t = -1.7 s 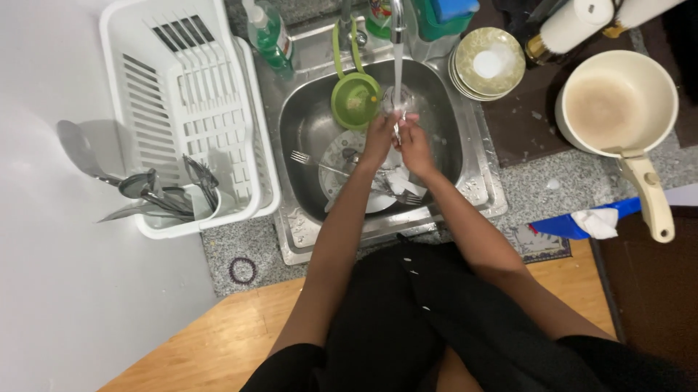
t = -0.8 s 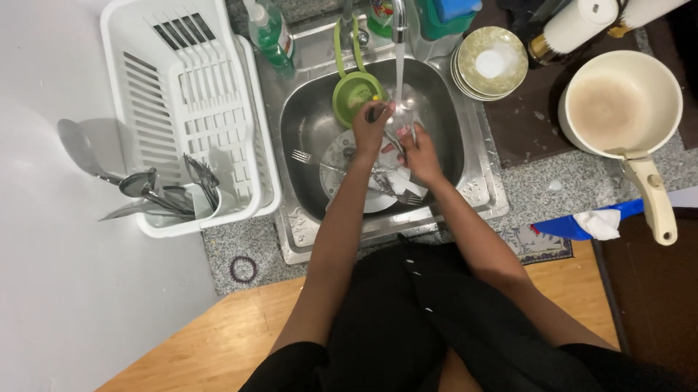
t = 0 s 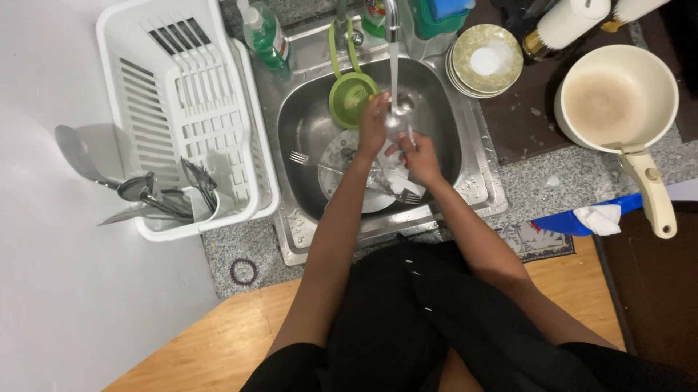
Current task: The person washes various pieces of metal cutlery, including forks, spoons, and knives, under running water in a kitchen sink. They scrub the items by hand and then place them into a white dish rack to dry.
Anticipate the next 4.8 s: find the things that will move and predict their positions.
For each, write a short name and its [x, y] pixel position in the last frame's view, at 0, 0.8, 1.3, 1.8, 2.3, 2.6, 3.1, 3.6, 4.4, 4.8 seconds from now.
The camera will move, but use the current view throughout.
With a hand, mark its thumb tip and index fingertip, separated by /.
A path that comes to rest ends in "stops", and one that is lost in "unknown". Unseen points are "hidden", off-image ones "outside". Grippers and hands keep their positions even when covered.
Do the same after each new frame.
bunch of large metal spoons: [401, 122] [406, 121] [403, 124] [416, 118] [390, 127] [387, 129] [383, 113] [387, 108] [390, 102] [388, 101]
left hand: [387, 96]/[393, 89] [400, 120]/[390, 105] [392, 113]/[391, 104] [392, 118]/[391, 115] [376, 101]/[400, 102] [381, 95]/[384, 106] [394, 97]/[383, 95] [391, 95]/[386, 104] [398, 100]/[399, 110] [403, 108]/[398, 114]
right hand: [399, 132]/[392, 141] [402, 135]/[403, 145] [398, 136]/[396, 141] [407, 133]/[408, 136] [392, 137]/[388, 147] [389, 134]/[386, 147] [390, 114]/[384, 123] [397, 117]/[390, 119] [396, 109]/[391, 119] [399, 107]/[394, 123]

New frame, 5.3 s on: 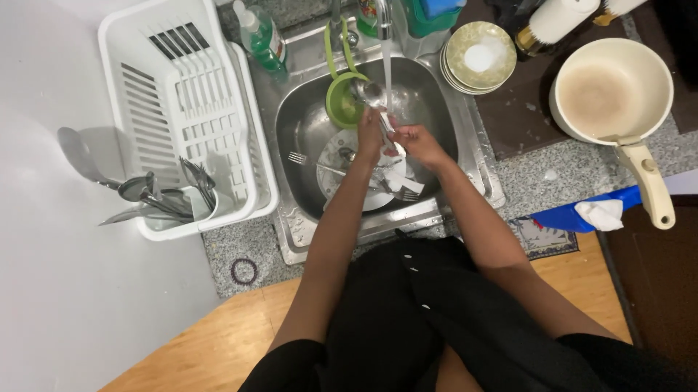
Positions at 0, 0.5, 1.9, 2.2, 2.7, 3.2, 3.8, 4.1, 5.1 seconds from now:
bunch of large metal spoons: [381, 113] [376, 109] [394, 120] [395, 117] [390, 111] [384, 123] [383, 122] [382, 125] [387, 130]
left hand: [380, 106]/[385, 107] [374, 110]/[384, 119] [390, 119]/[403, 130] [393, 119]/[399, 134] [397, 132]/[399, 125] [390, 128]/[394, 126] [386, 126]/[391, 126] [387, 128]/[392, 126] [387, 127]/[394, 137]
right hand: [383, 132]/[382, 140] [392, 114]/[393, 109] [379, 106]/[392, 116] [376, 114]/[389, 114] [379, 109]/[388, 99] [385, 117]/[381, 103] [391, 101]/[392, 111] [387, 108]/[393, 116] [375, 107]/[375, 85]

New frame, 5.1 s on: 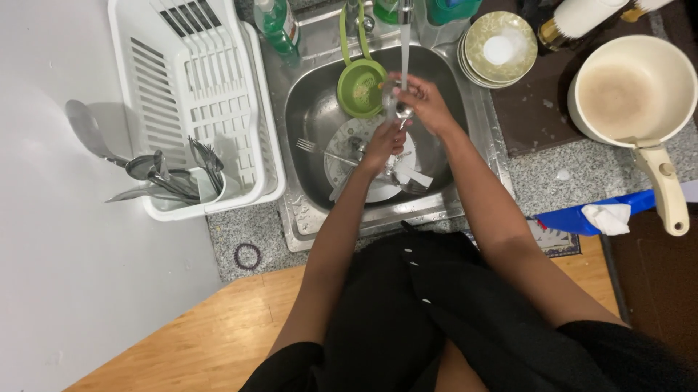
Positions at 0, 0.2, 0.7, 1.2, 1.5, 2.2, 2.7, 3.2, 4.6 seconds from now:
bunch of large metal spoons: [399, 120] [396, 124] [394, 119] [389, 127] [356, 124] [125, 201] [167, 185] stops
pair of metal spoons: hidden hidden hidden hidden hidden [349, 169] [349, 169] [349, 169] [373, 175]
left hand: [400, 116]/[406, 127] [401, 123]/[407, 127] [391, 118]/[403, 125] [395, 121]/[396, 116] [357, 122]/[359, 120] [119, 192]/[122, 196] [152, 188]/[122, 191] [161, 200]/[141, 197] [361, 186]/[366, 182]
right hand: [389, 95]/[390, 72] [390, 100]/[391, 84] [391, 100]/[387, 77] [384, 107]/[380, 85] [409, 114]/[409, 98] [404, 140]/[393, 133] [407, 144]/[396, 139] [403, 137]/[403, 125] [398, 147]/[396, 137]

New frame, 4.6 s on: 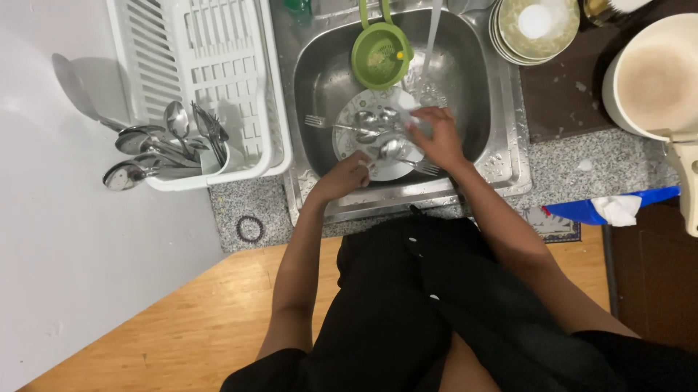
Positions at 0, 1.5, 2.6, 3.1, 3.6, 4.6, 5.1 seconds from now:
pair of metal spoons: [380, 155] [410, 74] [435, 67] [420, 87] [416, 87] [414, 90] [420, 98]
left hand: [366, 165]/[372, 161] [409, 86]/[419, 95] [390, 124]/[396, 138] [415, 98]/[421, 102] [418, 88]/[424, 106] [414, 93]/[412, 95] [421, 99]/[430, 103]
right hand: [408, 126]/[407, 115] [415, 66]/[414, 57] [440, 35]/[440, 44] [422, 67]/[427, 57] [431, 52]/[428, 71] [424, 67]/[418, 53] [420, 54]/[422, 77]

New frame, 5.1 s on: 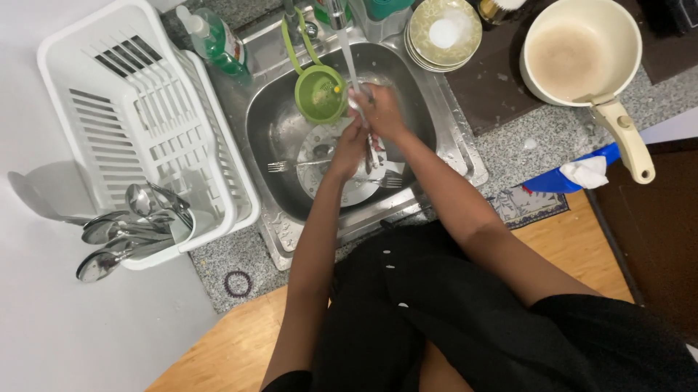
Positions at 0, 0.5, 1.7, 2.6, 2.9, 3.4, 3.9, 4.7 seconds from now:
pair of metal spoons: [362, 124] [363, 124] [349, 115] [337, 136] [268, 172] [107, 245] [123, 242] [123, 242]
bunch of small metal spoons: [328, 155] [328, 155] [328, 155] [328, 155] [328, 155] [328, 155] [332, 151] [363, 122]
left hand: [366, 124]/[375, 126] [367, 128]/[364, 114] [351, 118]/[363, 122] [346, 134]/[343, 122] [278, 155]/[286, 150] [121, 236]/[120, 242] [128, 249]/[112, 248] [351, 97]/[349, 94]
right hand: [347, 89]/[356, 107] [359, 84]/[358, 94] [353, 88]/[356, 102] [326, 116]/[320, 110] [331, 127]/[325, 103] [353, 150]/[347, 147] [355, 156]/[351, 141] [375, 129]/[371, 128]

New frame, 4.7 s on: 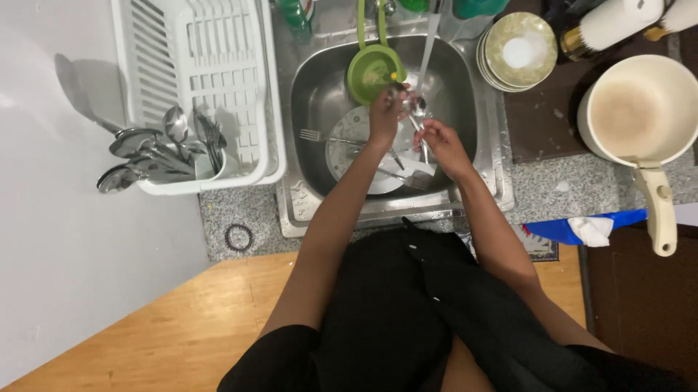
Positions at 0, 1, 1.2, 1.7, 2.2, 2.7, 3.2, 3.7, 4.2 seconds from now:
bunch of small metal spoons: [416, 120] [425, 97] [419, 119] [417, 111] [417, 112] [426, 100] [420, 113] [414, 106] [414, 104]
left hand: [405, 90]/[403, 87] [411, 84]/[413, 73] [422, 89]/[420, 94] [413, 84]/[411, 76] [404, 79]/[408, 102] [419, 89]/[417, 84] [418, 85]/[416, 83] [410, 75]/[408, 78] [413, 80]/[405, 84]
right hand: [420, 130]/[415, 127] [424, 102]/[418, 122] [417, 102]/[413, 127] [412, 106]/[410, 123] [415, 105]/[410, 127] [421, 102]/[415, 121] [420, 104]/[411, 126] [411, 98]/[403, 120] [418, 106]/[416, 101]

